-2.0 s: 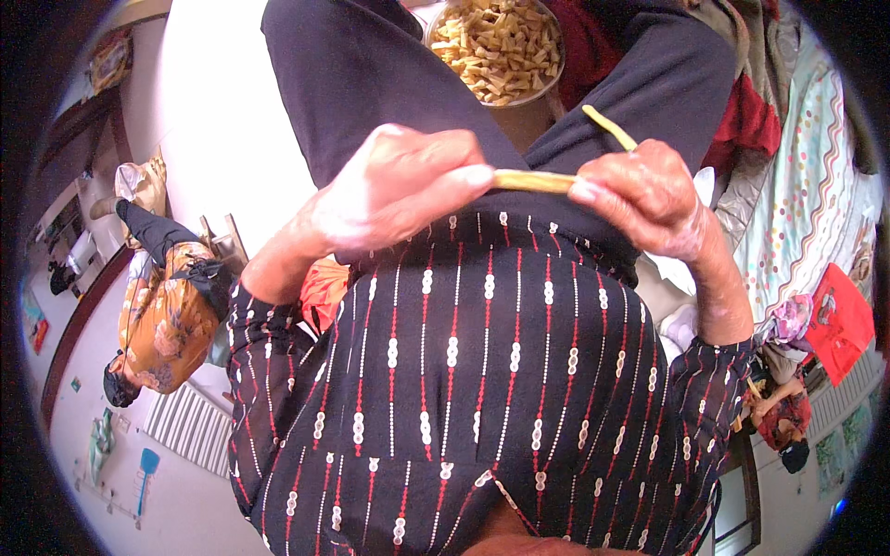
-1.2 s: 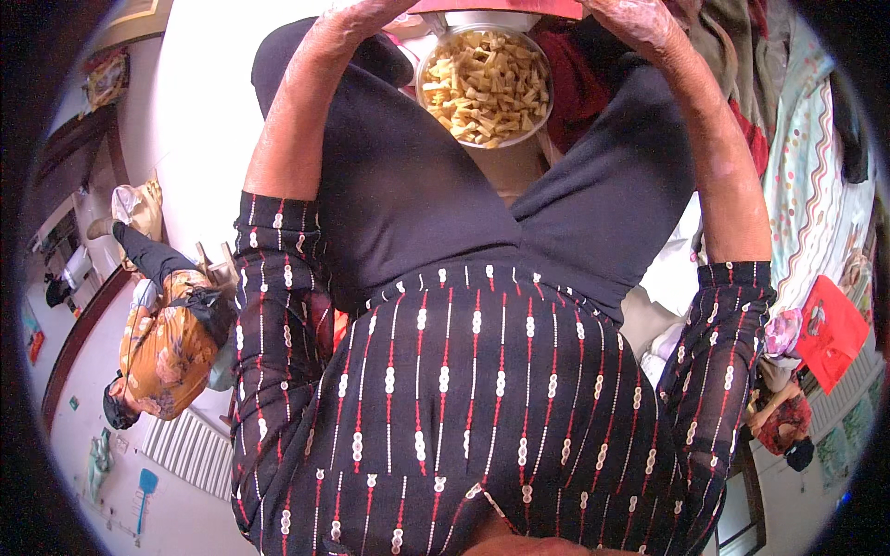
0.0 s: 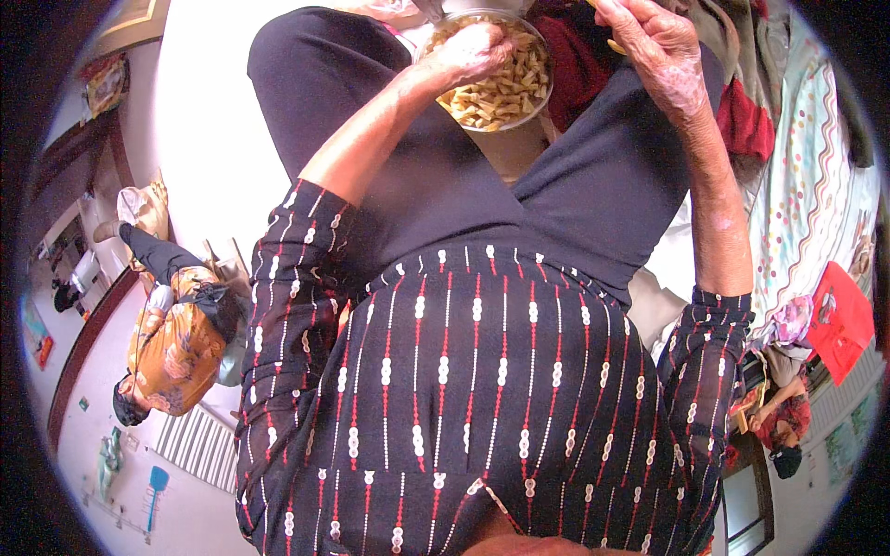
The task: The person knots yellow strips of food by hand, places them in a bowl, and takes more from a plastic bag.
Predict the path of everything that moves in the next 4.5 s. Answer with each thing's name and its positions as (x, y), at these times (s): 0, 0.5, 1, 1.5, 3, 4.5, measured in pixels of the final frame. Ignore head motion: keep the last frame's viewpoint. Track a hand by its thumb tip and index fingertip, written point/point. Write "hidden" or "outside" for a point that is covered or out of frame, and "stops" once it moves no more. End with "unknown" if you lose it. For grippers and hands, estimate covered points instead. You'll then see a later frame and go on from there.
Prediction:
yellow food strip: (601, 11) (561, 62) (477, 188) (536, 58) (631, 63) (640, 57)
left hand: (518, 48)/(503, 47) (500, 73)/(504, 21) (443, 192)/(453, 177) (469, 83)/(466, 77) (542, 44)/(575, 70) (465, 555)/(524, 500)
right hand: (604, 4)/(586, 5) (579, 79)/(578, 88) (487, 199)/(498, 190) (548, 100)/(545, 115) (611, 70)/(609, 73) (619, 69)/(618, 72)

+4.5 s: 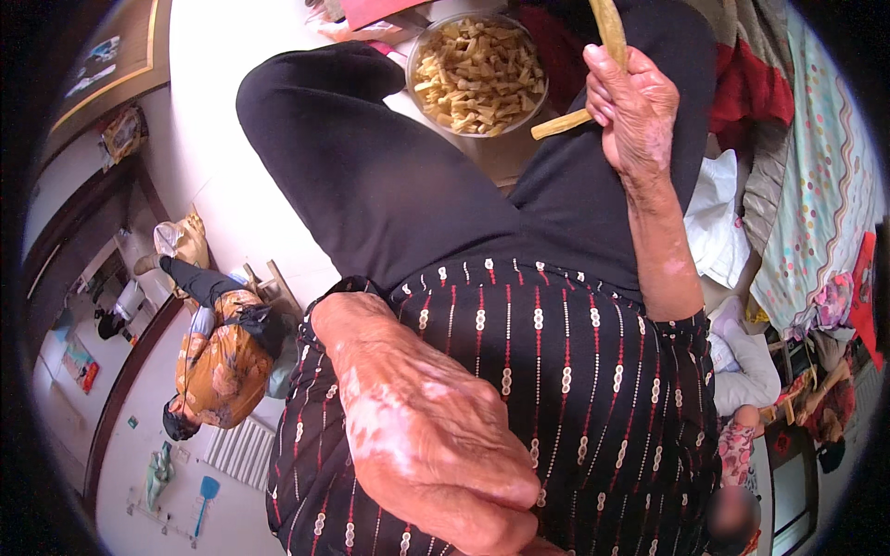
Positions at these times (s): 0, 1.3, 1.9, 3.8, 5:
yellow food strip: (610, 35) hidden (399, 161) (498, 64) (487, 81)
left hand: outside/(507, 520) (524, 139)/(528, 81) (333, 172)/(335, 210) (468, 66)/(467, 54) (479, 80)/(493, 63)
right hand: (591, 52)/(593, 56) (520, 138)/(521, 132) (470, 166)/(479, 175) (506, 84)/(501, 101) (503, 107)/(511, 107)

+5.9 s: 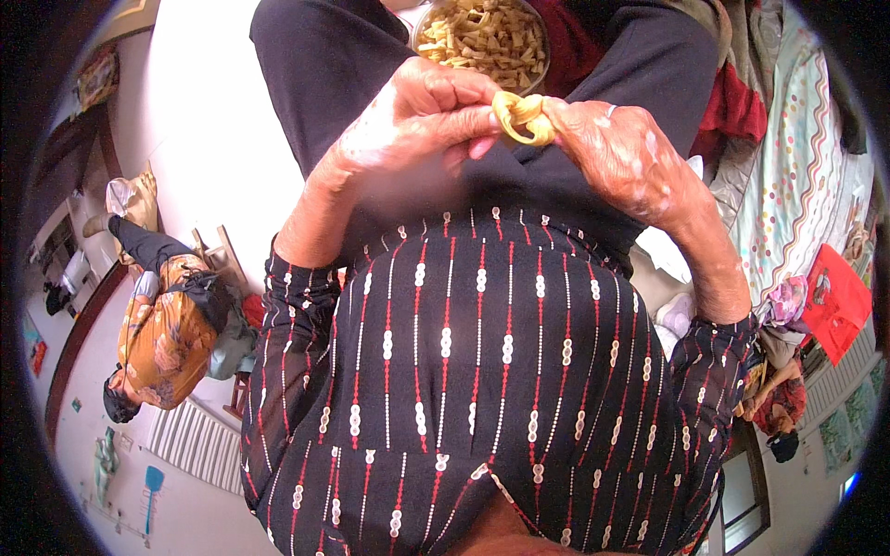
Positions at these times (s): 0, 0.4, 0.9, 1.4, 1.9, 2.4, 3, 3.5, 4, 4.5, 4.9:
yellow food strip: (523, 118) (519, 134) (507, 145) (486, 141) (514, 139) (515, 58) outside outside outside outside outside
left hand: (509, 117)/(517, 122) (482, 128)/(494, 133) (433, 147)/(438, 150) (421, 156)/(423, 150) (501, 151)/(499, 132) (484, 60)/(485, 60) outside outside outside outside outside
right hand: (570, 140)/(552, 112) (578, 162)/(568, 134) (595, 164)/(593, 150) (567, 158)/(562, 139) (558, 155)/(559, 143) (560, 74)/(557, 66) outside outside outside outside/(618, 1) outside/(597, 7)

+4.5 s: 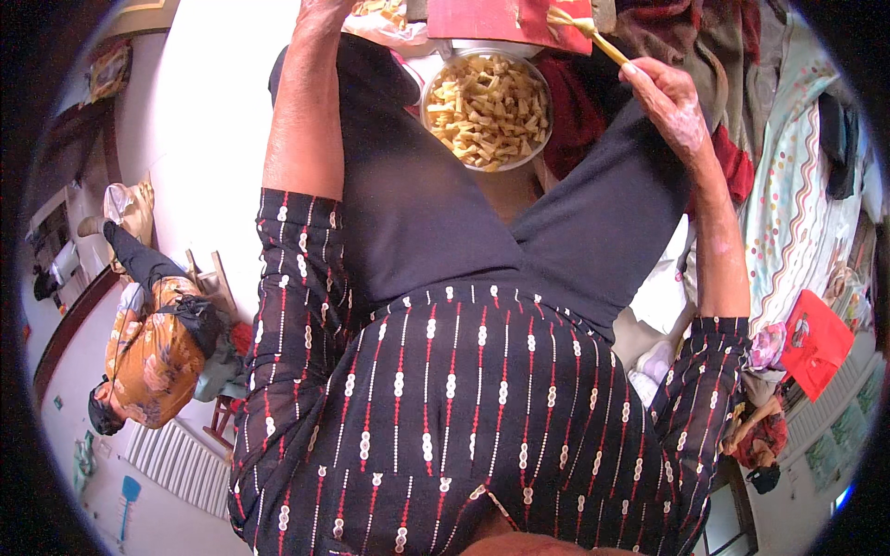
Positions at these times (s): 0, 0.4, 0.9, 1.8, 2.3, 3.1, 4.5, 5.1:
yellow food strip: (591, 33) (558, 44) (541, 43) hidden hidden (558, 59) (556, 59) hidden
left hand: outside outside outside outside outside (494, 89)/(483, 87) (457, 80)/(451, 70) (436, 91)/(440, 80)
right hand: (625, 71)/(620, 78) (605, 83)/(600, 89) (588, 75)/(591, 81) outside/(556, 10) outside/(559, 7) (571, 77)/(561, 71) (571, 69)/(560, 69) (575, 67)/(567, 69)

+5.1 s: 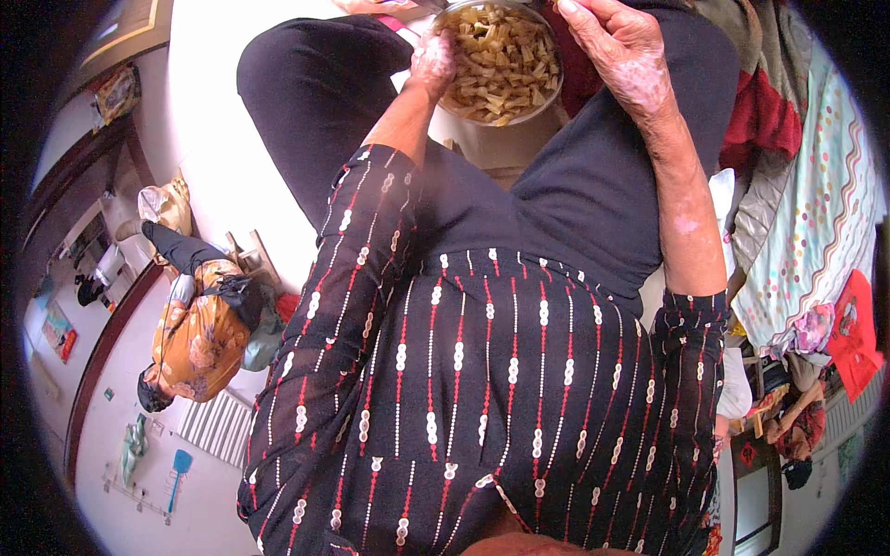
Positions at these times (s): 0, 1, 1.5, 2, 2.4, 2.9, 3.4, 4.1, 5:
yellow food strip: hidden hidden hidden (555, 4) hidden hidden hidden (501, 68) hidden
left hand: (448, 48)/(451, 37) (474, 56)/(484, 24) (471, 61)/(477, 21) (487, 72)/(492, 57) (484, 51)/(483, 40) (493, 86)/(494, 64) (464, 98)/(473, 87) (502, 79)/(512, 67) (284, 12)/outside
right hand: (568, 2)/(561, 6) (568, 3)/(559, 6) (562, 12)/(553, 18) (569, 10)/(559, 16) (566, 12)/(561, 19) (577, 8)/(569, 16) (557, 11)/(550, 16) (510, 82)/(515, 85) (534, 78)/(534, 73)

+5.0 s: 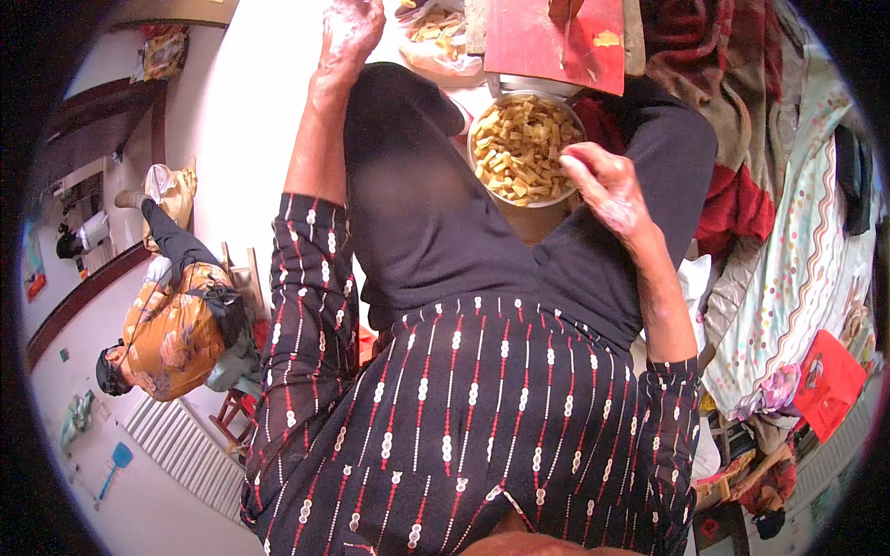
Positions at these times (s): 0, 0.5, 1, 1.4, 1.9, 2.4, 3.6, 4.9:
translucent plastic bag: hidden (673, 271) (673, 271) (662, 284) (706, 303) (700, 300) (702, 317) (693, 307)
long yellow food strip: hidden hidden hidden hidden hidden hidden (595, 266) (743, 354)
left hand: (369, 40)/(360, 6) (504, 97)/(511, 86) (590, 132)/(602, 127) (661, 186)/(672, 182) (669, 298)/(663, 273) (678, 260)/(681, 251) (688, 283)/(681, 271) (699, 266)/(688, 259)
right hand: (572, 162)/(572, 158) (690, 241)/(686, 241) (615, 299)/(611, 307) (600, 301)/(603, 299) (708, 273)/(710, 264) (718, 266)/(713, 260) (595, 257)/(596, 255) (803, 389)/(803, 375)

